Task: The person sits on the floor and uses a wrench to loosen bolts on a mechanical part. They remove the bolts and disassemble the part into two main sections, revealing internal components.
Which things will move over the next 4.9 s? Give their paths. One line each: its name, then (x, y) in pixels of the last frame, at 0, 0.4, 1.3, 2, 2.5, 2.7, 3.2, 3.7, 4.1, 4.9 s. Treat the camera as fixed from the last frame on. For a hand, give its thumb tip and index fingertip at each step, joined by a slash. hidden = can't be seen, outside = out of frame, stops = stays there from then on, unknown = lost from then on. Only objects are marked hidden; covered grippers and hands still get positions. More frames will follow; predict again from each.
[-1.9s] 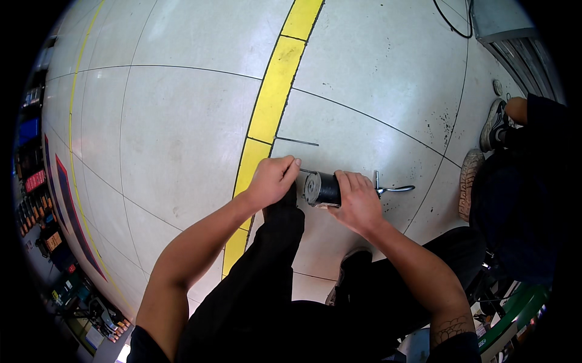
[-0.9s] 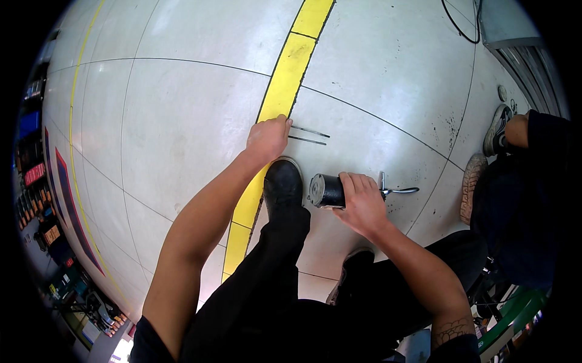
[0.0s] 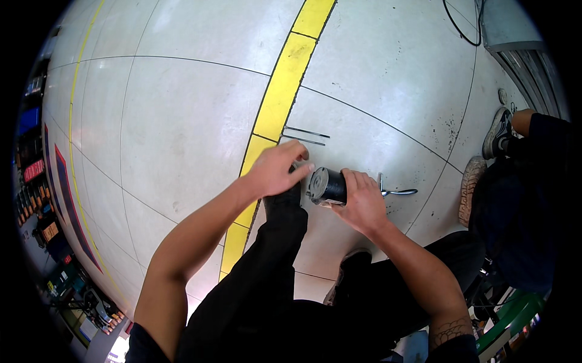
black and silver starter motor: (338, 188) (341, 185) (339, 188) (337, 200) stops
left hand: (310, 167)/(299, 156) (326, 200)/(322, 161) (319, 201)/(322, 169) (305, 211)/(306, 182) (304, 208)/(304, 186) (305, 209)/(304, 188) (303, 211)/(305, 186) (302, 212)/(311, 176) stops
right hand: (330, 205)/(344, 172) (331, 203)/(348, 169) (333, 206)/(343, 172) (330, 208)/(329, 187) (329, 207)/(327, 187) (329, 208)/(327, 188) (329, 209)/(327, 188) (327, 209)/(331, 180) stops

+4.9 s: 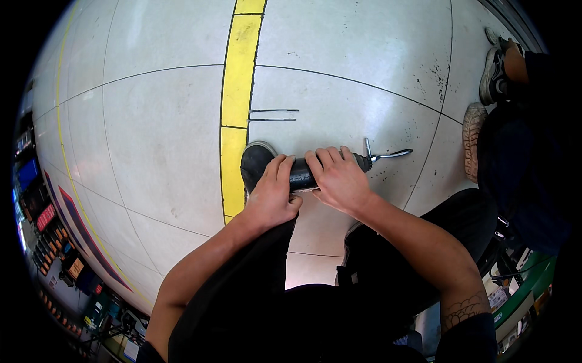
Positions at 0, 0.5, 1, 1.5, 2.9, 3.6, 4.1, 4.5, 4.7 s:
black and silver starter motor: (321, 172) (321, 167) (326, 155) (326, 162) stops
left hand: (288, 195)/(288, 156) (289, 195)/(294, 152) (302, 178)/(301, 135) (299, 186)/(294, 147) (300, 181)/(287, 146) (300, 181)/(289, 144) (301, 177)/(289, 143) (292, 180)/(287, 146) (293, 185)/(293, 146)
right hand: (312, 187)/(311, 156) (316, 187)/(308, 154) (325, 169)/(313, 132) (316, 182)/(307, 146) (310, 178)/(307, 146) (310, 174)/(309, 146) (309, 171)/(310, 145) (309, 175)/(310, 147) (309, 177)/(309, 148)

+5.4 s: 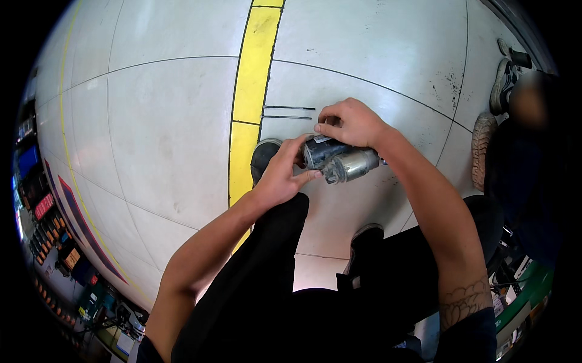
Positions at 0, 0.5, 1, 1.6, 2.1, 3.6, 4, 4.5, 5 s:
black and silver starter motor: (337, 155) (350, 136) (356, 123) (361, 140) (355, 144) (351, 159) stops
left hand: (318, 176)/(308, 136) (341, 148)/(316, 114) (351, 144)/(349, 110) (356, 152)/(348, 129) (350, 156)/(340, 134) (337, 186)/(315, 156) (333, 185)/(316, 155) (333, 188)/(313, 160) (334, 190)/(315, 159)
right hand: (316, 133)/(322, 126) (357, 154)/(362, 112) (356, 124)/(364, 100) (355, 112)/(361, 115) (346, 114)/(353, 118) (337, 124)/(352, 134) (338, 125)/(350, 131) (333, 125)/(348, 135) (336, 126)/(348, 137)

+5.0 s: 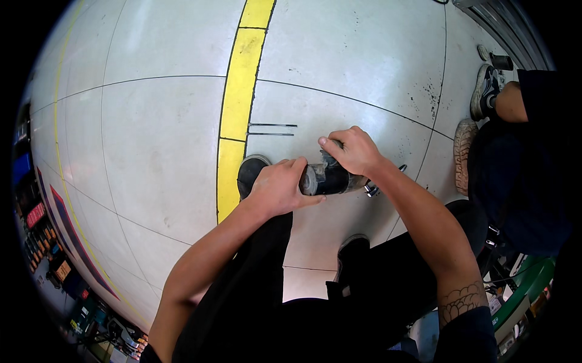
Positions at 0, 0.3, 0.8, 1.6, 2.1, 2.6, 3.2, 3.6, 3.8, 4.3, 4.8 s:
black and silver starter motor: (331, 173) (332, 174) (332, 178) (315, 178) (330, 173) (347, 155) (237, 333) hidden hidden hidden hidden
left hand: (318, 201)/(298, 173) (320, 201)/(300, 174) (320, 203)/(300, 174) (311, 204)/(297, 181) (326, 202)/(317, 165) (340, 179)/(333, 143) (325, 328)/(325, 257) unknown
right hand: (317, 140)/(330, 150) (318, 141)/(332, 152) (318, 145)/(332, 155) (328, 152)/(322, 150) (354, 138)/(331, 143) (384, 126)/(352, 140) (333, 312)/(275, 307) unknown

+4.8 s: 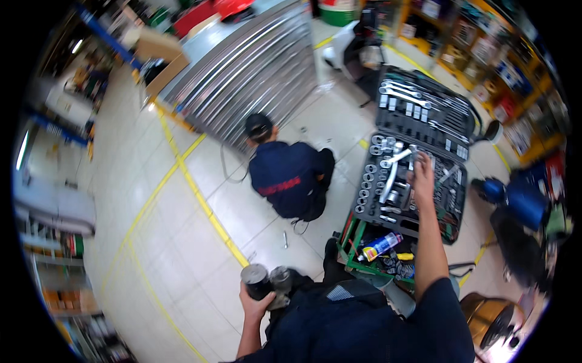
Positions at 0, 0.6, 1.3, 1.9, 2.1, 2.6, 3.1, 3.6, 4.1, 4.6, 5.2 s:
black and silver starter motor: (266, 284) (275, 305) (277, 302) (272, 304) (272, 304) (272, 304) (276, 302) (278, 299) (276, 299) (281, 297) (254, 280)
large ratchet wrench with socket: (415, 165) (284, 285) (268, 293) (256, 293) (256, 291) (253, 293) (256, 290) (244, 268) (337, 194) (418, 172) hidden
left hand: (273, 292)/(253, 275) (282, 316)/(260, 297) (281, 317)/(263, 292) (279, 318)/(259, 297) (280, 318)/(261, 298) (273, 322)/(265, 295) (278, 319)/(268, 293) (279, 316)/(270, 292) (276, 312)/(268, 284) (278, 309)/(273, 284) (254, 287)/(249, 274)
right hand: (408, 167)/(409, 163) (290, 295)/(289, 282) (283, 298)/(279, 286) (272, 295)/(285, 283) (272, 295)/(286, 282) (272, 296)/(278, 287) (274, 291)/(284, 283) (290, 284)/(284, 281) (347, 194)/(349, 186) (421, 175)/(426, 171) (258, 287)/(260, 277)

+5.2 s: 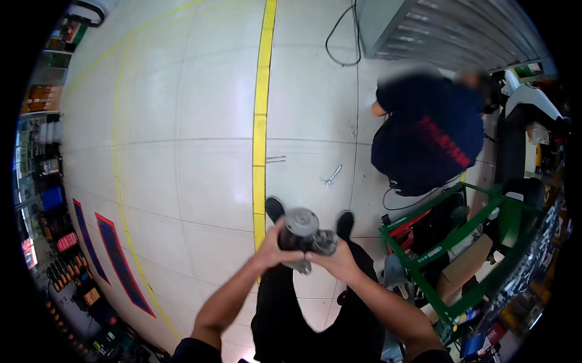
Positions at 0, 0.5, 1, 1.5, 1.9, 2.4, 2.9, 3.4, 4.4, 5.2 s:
black and silver starter motor: (305, 238) (305, 185) (299, 180) (298, 183) stops
left hand: (303, 255)/(299, 218) (302, 195)/(305, 182) (291, 185)/(292, 179) (292, 185)/(290, 181) (294, 187)/(293, 182) (295, 186)/(293, 182) (292, 188)/(292, 185) (294, 188)/(292, 185) (289, 187)/(290, 186) (291, 191)/(290, 190)
right hand: (306, 257)/(313, 235) (310, 195)/(314, 182) (306, 188)/(304, 172) (305, 192)/(303, 176) (307, 193)/(306, 178) stops

